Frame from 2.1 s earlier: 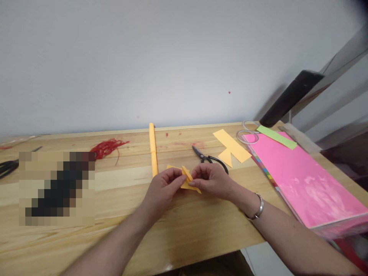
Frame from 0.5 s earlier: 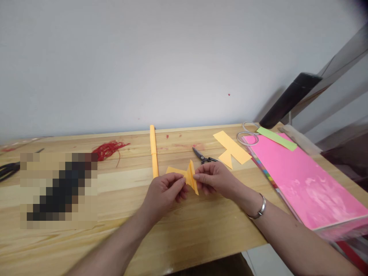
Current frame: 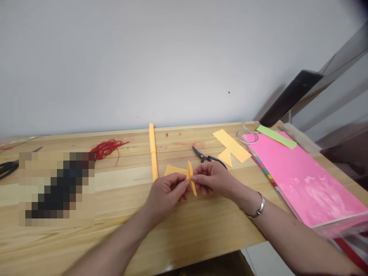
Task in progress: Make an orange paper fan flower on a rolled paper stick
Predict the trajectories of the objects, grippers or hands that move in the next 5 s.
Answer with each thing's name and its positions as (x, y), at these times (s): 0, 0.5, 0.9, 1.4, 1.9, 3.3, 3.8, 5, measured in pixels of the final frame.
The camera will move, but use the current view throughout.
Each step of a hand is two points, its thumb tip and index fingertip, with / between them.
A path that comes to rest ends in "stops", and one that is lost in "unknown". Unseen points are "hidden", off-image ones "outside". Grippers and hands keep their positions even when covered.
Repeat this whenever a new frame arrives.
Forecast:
small folded orange paper piece: (191, 178) (191, 178) (191, 175) (193, 175) (195, 172) (185, 154) stops
orange paper square: (175, 170) (175, 170) (175, 170) (175, 170) (175, 170) (179, 179) (181, 181) (185, 174)
left hand: (190, 181)/(192, 188) (193, 183)/(194, 187) (191, 184)/(193, 195) (192, 187)/(192, 199) (191, 185)/(192, 195) (175, 176)/(170, 174) (176, 177)/(172, 175) (181, 171)/(172, 155)
right hand: (189, 179)/(195, 180) (192, 177)/(194, 177) (191, 179)/(193, 178) (192, 175)/(198, 179) (201, 160)/(206, 166) (192, 178)/(188, 173) (191, 180)/(188, 174) (192, 174)/(189, 175)

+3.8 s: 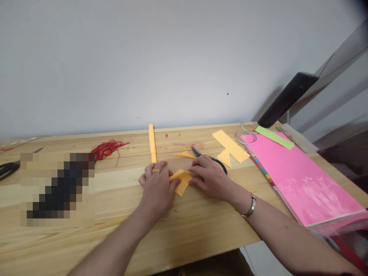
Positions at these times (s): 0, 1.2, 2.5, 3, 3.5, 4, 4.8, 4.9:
orange paper square: (181, 180) (185, 174) (179, 168) (175, 165) (183, 175) (186, 174) (178, 166) (178, 165)
black scissors: (205, 157) (205, 157) (204, 161) (207, 154) (213, 154) stops
left hand: (176, 177)/(172, 176) (181, 171)/(172, 155) (178, 172)/(181, 172) (174, 170)/(177, 170) (182, 174)/(184, 177) (173, 165)/(179, 168) (177, 170)/(179, 171) (178, 171)/(180, 170)
right hand: (190, 180)/(188, 174) (191, 174)/(189, 175) (211, 167)/(211, 164) (206, 158)/(204, 155) (185, 169)/(187, 170) (188, 170)/(192, 171) (191, 173)/(182, 175) (189, 172)/(185, 176)

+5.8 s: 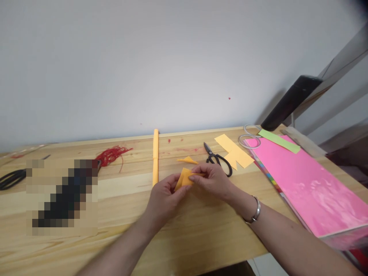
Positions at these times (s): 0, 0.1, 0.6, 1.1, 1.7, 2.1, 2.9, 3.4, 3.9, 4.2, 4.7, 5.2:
orange paper square: (185, 179) (185, 178) (187, 179) (188, 179) (188, 179) (188, 179) (194, 187) (192, 186) (193, 185) (192, 192) (192, 191) (187, 175)
left hand: (191, 185)/(191, 173) (190, 184)/(192, 176) (188, 180)/(194, 176) (188, 180)/(195, 178) (191, 183)/(196, 180) (189, 182)/(195, 180) (194, 187)/(201, 186) (196, 193)/(194, 198) (195, 191)/(196, 200) (195, 190)/(196, 194) (195, 191)/(187, 204) (185, 181)/(185, 190)
right hand: (191, 177)/(191, 179) (190, 177)/(191, 179) (190, 175)/(193, 178) (190, 175)/(192, 178) (191, 175)/(193, 178) (189, 175)/(193, 179) (190, 180)/(191, 182) (192, 176)/(194, 179) (192, 175)/(195, 178) (191, 183)/(192, 187) (189, 188)/(190, 186) (184, 181)/(185, 179)

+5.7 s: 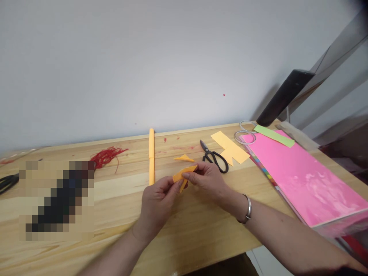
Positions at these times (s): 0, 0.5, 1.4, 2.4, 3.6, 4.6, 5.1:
orange paper square: (184, 175) (180, 173) (182, 176) (158, 160) (157, 159) (158, 161) (158, 162)
black scissors: (213, 156) (213, 156) (213, 156) (197, 160) (199, 183) stops
left hand: (182, 181)/(182, 189) (180, 178)/(181, 182) (182, 178)/(182, 181) (161, 165)/(161, 167) (158, 164)/(158, 166) (162, 166)/(161, 169) (162, 166)/(162, 170)
right hand: (182, 174)/(186, 178) (185, 171)/(188, 175) (185, 185)/(196, 188) (195, 178)/(188, 163) (205, 171)/(192, 201) (206, 175)/(192, 207) (205, 176)/(196, 207)

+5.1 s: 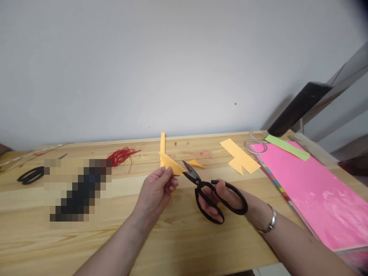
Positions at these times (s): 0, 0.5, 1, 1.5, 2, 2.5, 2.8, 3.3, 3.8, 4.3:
right hand: (218, 182)/(207, 212) (219, 184)/(209, 211) (217, 185)/(206, 211) (217, 186)/(207, 209) (216, 186)/(207, 209) (213, 186)/(207, 209) (212, 187)/(207, 207) (214, 186)/(204, 206) stops

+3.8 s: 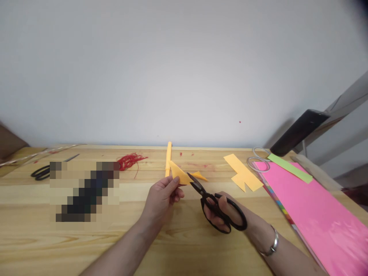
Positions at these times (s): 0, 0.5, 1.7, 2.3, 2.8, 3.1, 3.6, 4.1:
right hand: (223, 198)/(208, 219) (221, 197)/(211, 220) (219, 200)/(214, 220) (220, 195)/(209, 220) (221, 198)/(216, 220) (219, 200)/(216, 218) (218, 199)/(217, 217) (222, 196)/(214, 220)

